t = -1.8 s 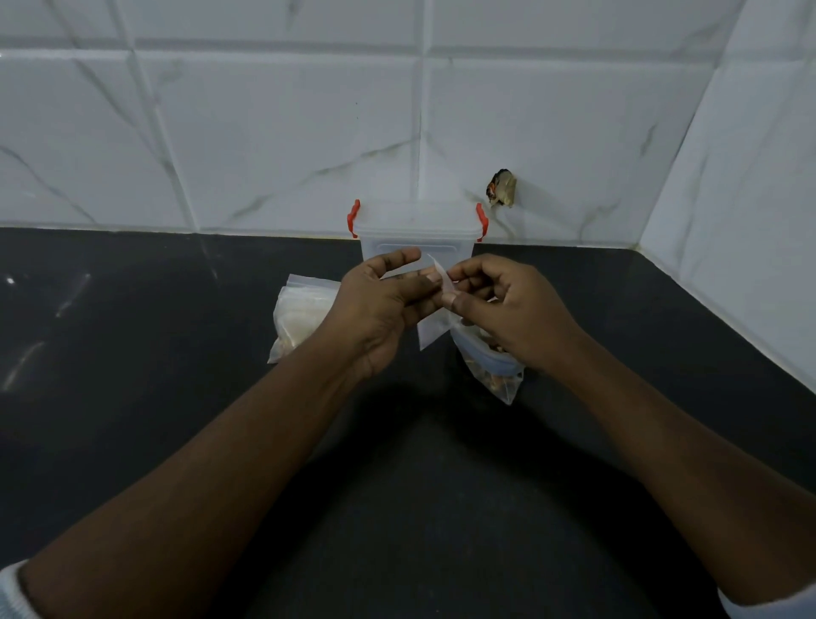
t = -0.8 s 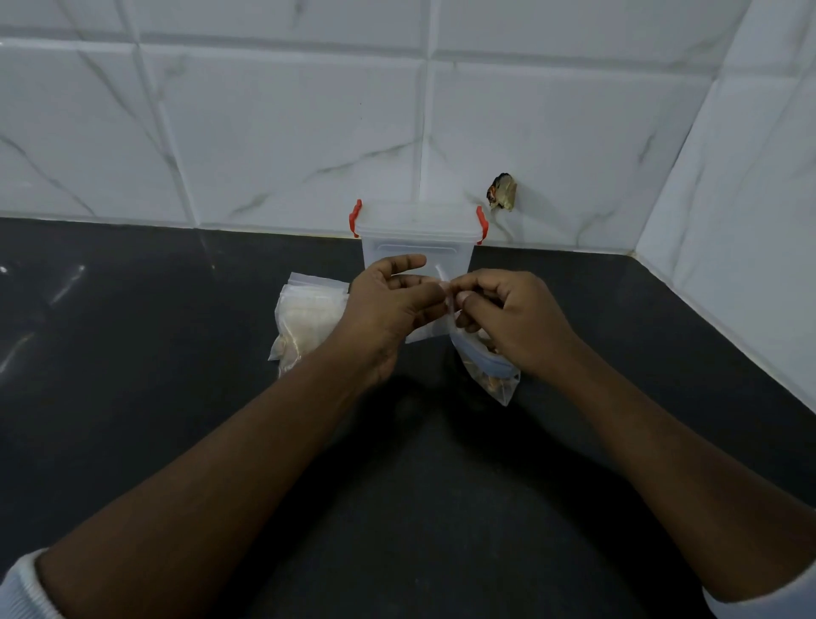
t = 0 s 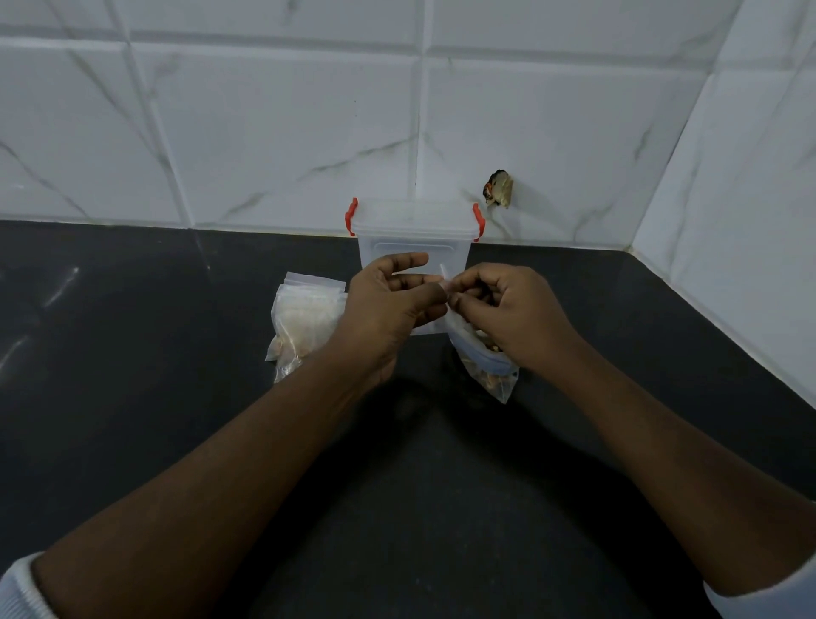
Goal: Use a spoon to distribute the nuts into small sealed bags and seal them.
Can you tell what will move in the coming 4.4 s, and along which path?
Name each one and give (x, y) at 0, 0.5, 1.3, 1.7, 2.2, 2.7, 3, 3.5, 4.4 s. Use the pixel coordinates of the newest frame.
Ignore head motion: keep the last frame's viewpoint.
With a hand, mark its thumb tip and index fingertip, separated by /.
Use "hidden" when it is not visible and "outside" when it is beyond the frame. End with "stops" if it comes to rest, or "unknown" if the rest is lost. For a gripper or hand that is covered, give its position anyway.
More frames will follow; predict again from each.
small clear zip bag: (436, 309) (435, 313) (436, 312) (438, 316) (444, 302) (447, 298) (449, 291) (442, 290) (460, 268)
left hand: (444, 288)/(427, 261) (440, 289)/(423, 265) (446, 292)/(409, 257) (446, 295)/(415, 264) (445, 295)/(417, 265) (458, 290)/(430, 260) (436, 266)/(428, 251) (407, 274)/(398, 268) (427, 285)/(415, 244)
right hand: (455, 295)/(447, 290) (459, 290)/(455, 295) (454, 293)/(449, 296) (456, 293)/(456, 299) (484, 282)/(470, 279) (466, 286)/(453, 279) (460, 291)/(456, 277) (470, 285)/(466, 270) (489, 270)/(489, 260)

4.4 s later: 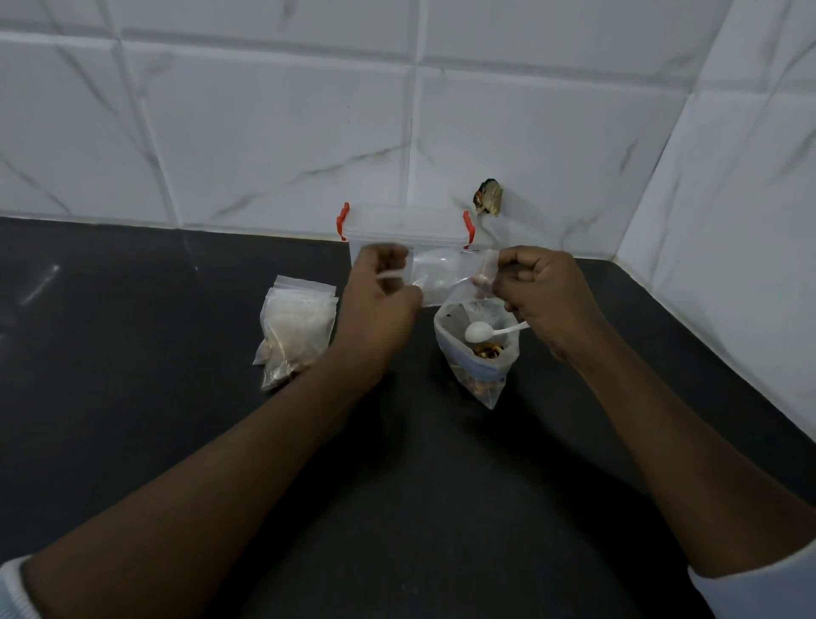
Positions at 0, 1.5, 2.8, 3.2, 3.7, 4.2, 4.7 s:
small clear zip bag: (450, 274) (430, 287) (421, 288) (430, 310) (425, 311) (416, 299) (420, 306)
white plastic spoon: (488, 332) (481, 325) (461, 339) (485, 327) (501, 329) (493, 309) (440, 297)
large open plastic bag of nuts: (477, 350) (481, 335) (465, 338) stops
left hand: (417, 291)/(406, 250) (452, 306)/(436, 275) (440, 300)/(426, 272) (444, 325)/(434, 292) (438, 329)/(428, 290) (447, 314)/(428, 278) (450, 321)/(433, 290)
right hand: (478, 278)/(478, 267) (517, 306)/(503, 305) (494, 318)/(479, 323) (523, 309)/(504, 313) (519, 311)/(506, 317) (522, 299)/(512, 308) (479, 295)/(463, 288)

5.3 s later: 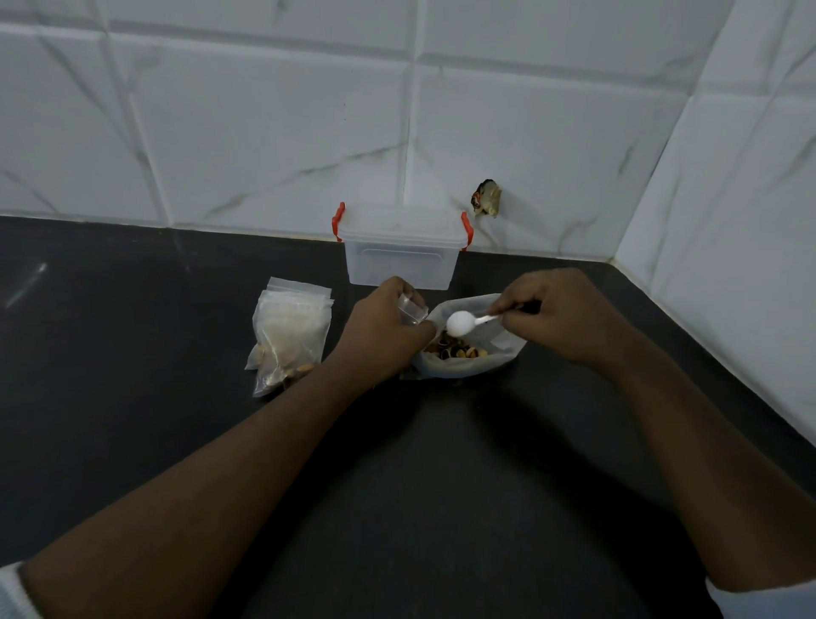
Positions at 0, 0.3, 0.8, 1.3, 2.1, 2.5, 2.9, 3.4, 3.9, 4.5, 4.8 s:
white plastic spoon: (471, 322) (482, 327) (486, 322) (437, 303) (480, 334) (478, 332) (472, 292) (449, 293) (473, 323) (494, 333) (477, 329)
right hand: (507, 316)/(485, 309) (510, 321)/(491, 323) (516, 308)/(505, 314) (480, 309)/(461, 297) (509, 327)/(489, 327) (506, 317)/(493, 323) (508, 296)/(493, 292) (487, 307)/(475, 289) (513, 323)/(492, 317) (514, 318)/(501, 322) (508, 315)/(497, 320)

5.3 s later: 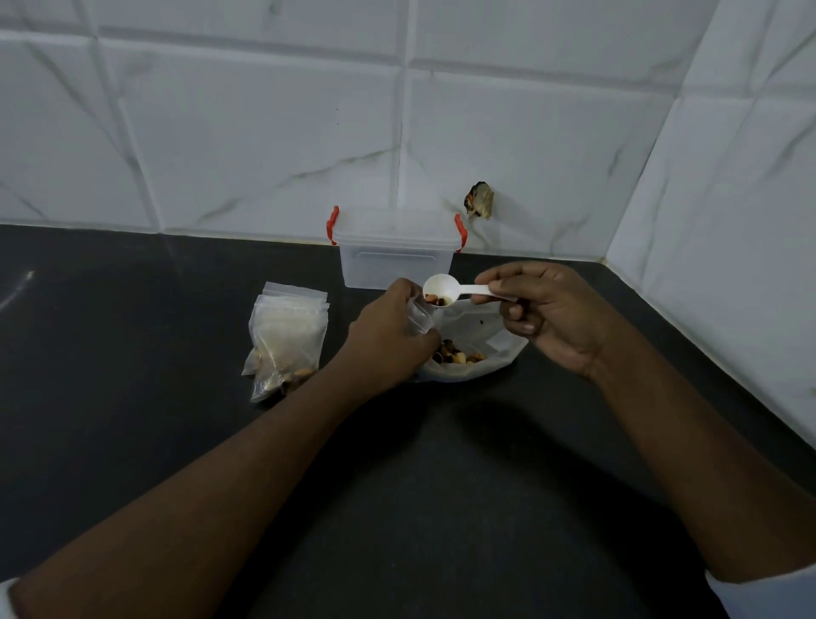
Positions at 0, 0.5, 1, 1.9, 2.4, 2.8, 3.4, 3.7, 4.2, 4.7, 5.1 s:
white plastic spoon: (454, 290) (431, 315) (463, 303) (474, 335) (467, 289) (430, 306) (449, 338) (453, 336) (474, 338) (476, 323) (433, 303)
left hand: (439, 332)/(428, 293) (443, 340)/(424, 304) (437, 333)/(427, 302) (436, 326)/(424, 295) (447, 330)/(429, 300) (438, 333)/(425, 301) (432, 318)/(420, 296) (432, 316)/(421, 294) (434, 326)/(423, 300) stops
right hand: (495, 293)/(479, 288) (480, 315)/(455, 307) (504, 294)/(481, 295) (502, 318)/(491, 324) (505, 288)/(490, 285) (475, 317)/(457, 301) (491, 337)/(465, 334) (494, 330)/(468, 331) (497, 323)/(481, 329) (509, 311)/(495, 313) (475, 309)/(461, 302)

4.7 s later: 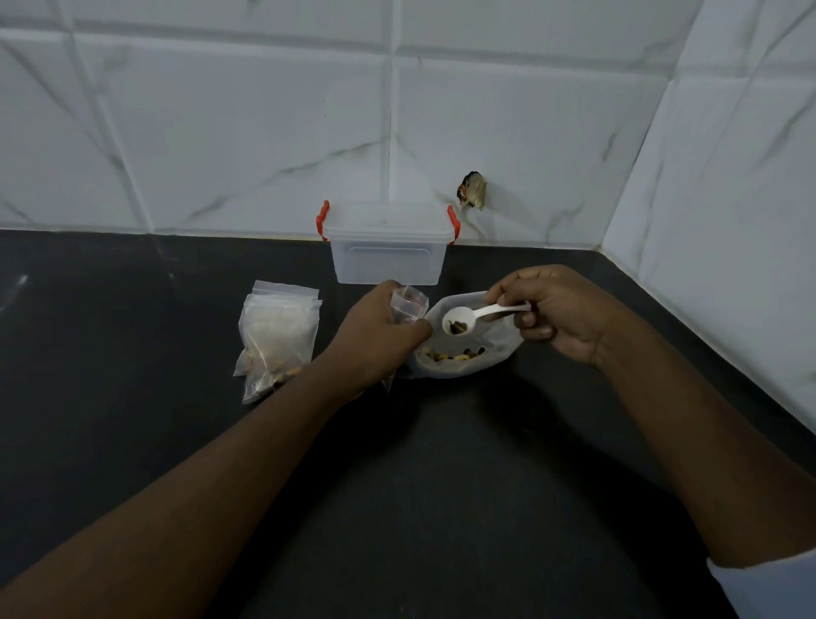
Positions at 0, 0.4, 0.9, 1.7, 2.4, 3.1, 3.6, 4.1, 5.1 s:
white plastic spoon: (471, 316) (425, 298) (453, 348) (456, 345) (465, 345) (463, 326) (469, 318) (426, 302) (463, 343)
right hand: (503, 303)/(489, 305) (469, 302)/(454, 296) (493, 335)/(473, 336) (493, 332)/(473, 334) (496, 333)/(482, 334) (482, 312)/(475, 312) (498, 305)/(492, 302) (467, 303)/(462, 290) (487, 328)/(472, 328)

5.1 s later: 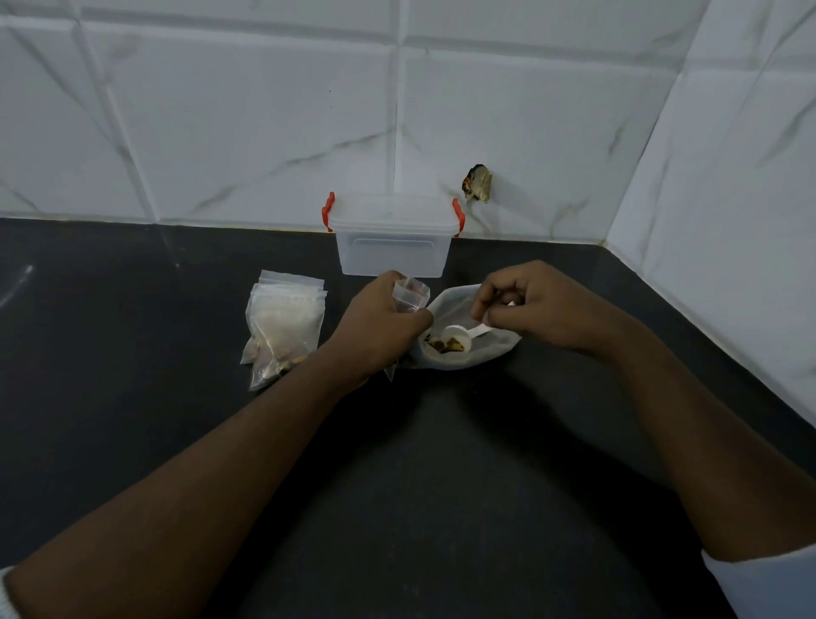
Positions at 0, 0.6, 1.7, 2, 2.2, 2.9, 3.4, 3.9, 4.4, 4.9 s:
white plastic spoon: (467, 334) (470, 298) (447, 332) (446, 334) (434, 343) (433, 345) (468, 308) (477, 314) (470, 334) (478, 293)
left hand: (430, 310)/(418, 283) (433, 310)/(423, 285) (426, 289)/(415, 273) (434, 289)/(423, 276) (437, 294)/(427, 280) (437, 301)/(428, 283) (435, 300)/(428, 282) (442, 319)/(431, 292) stops
right hand: (490, 319)/(476, 320) (502, 292)/(493, 287) (484, 326)/(464, 325) (481, 326)/(459, 327) (465, 341)/(445, 343) (462, 338)/(437, 342) (501, 308)/(473, 303) (503, 311)/(481, 309) (493, 319)/(480, 325) (507, 291)/(487, 289)

